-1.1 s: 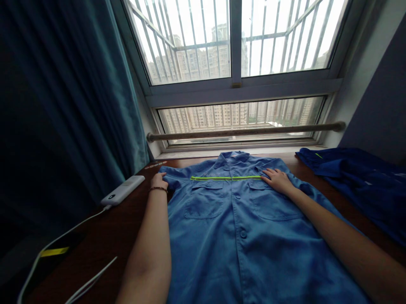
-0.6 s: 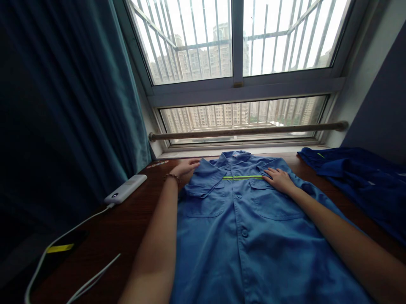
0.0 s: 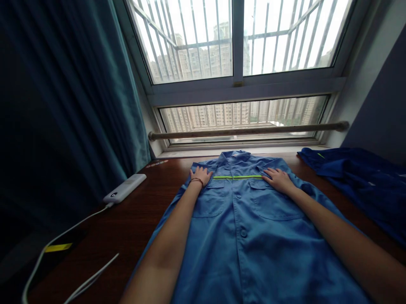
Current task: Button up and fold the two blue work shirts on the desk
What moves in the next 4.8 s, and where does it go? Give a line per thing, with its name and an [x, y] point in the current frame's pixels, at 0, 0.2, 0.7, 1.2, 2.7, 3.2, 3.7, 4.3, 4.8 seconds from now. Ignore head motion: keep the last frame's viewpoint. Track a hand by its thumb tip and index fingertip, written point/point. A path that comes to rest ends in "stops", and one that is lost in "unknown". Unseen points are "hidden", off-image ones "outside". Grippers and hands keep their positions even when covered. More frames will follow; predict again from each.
light blue work shirt with neon stripes: [241, 221] [241, 221] [241, 221] [241, 221] [240, 218] [242, 211] [245, 201] [253, 220] [252, 222]
left hand: [211, 171]/[206, 169] [216, 173]/[210, 169] [216, 172]/[217, 174] [232, 179]/[229, 171] [208, 168]/[205, 163] unknown
right hand: [263, 177]/[264, 171] [262, 177]/[262, 171] [260, 179]/[259, 172] [260, 179]/[259, 172] [277, 162]/[279, 160] unknown

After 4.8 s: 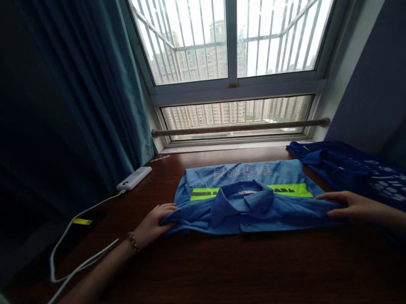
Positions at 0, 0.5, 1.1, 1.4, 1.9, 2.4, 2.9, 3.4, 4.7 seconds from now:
left hand: [178, 222]/[181, 213] [171, 222]/[177, 214] [233, 215]/[228, 209] [229, 213]/[224, 211] [227, 211]/[223, 214] [230, 205]/[223, 207] [231, 213]/[223, 211] [236, 211]/[235, 202] [235, 213]/[239, 196]
right hand: [329, 208]/[314, 198] [328, 217]/[322, 212] [269, 207]/[258, 198] [273, 207]/[275, 213] [274, 201]/[270, 194] [266, 211]/[271, 206] [276, 221]/[277, 216] [270, 216]/[258, 194] unknown

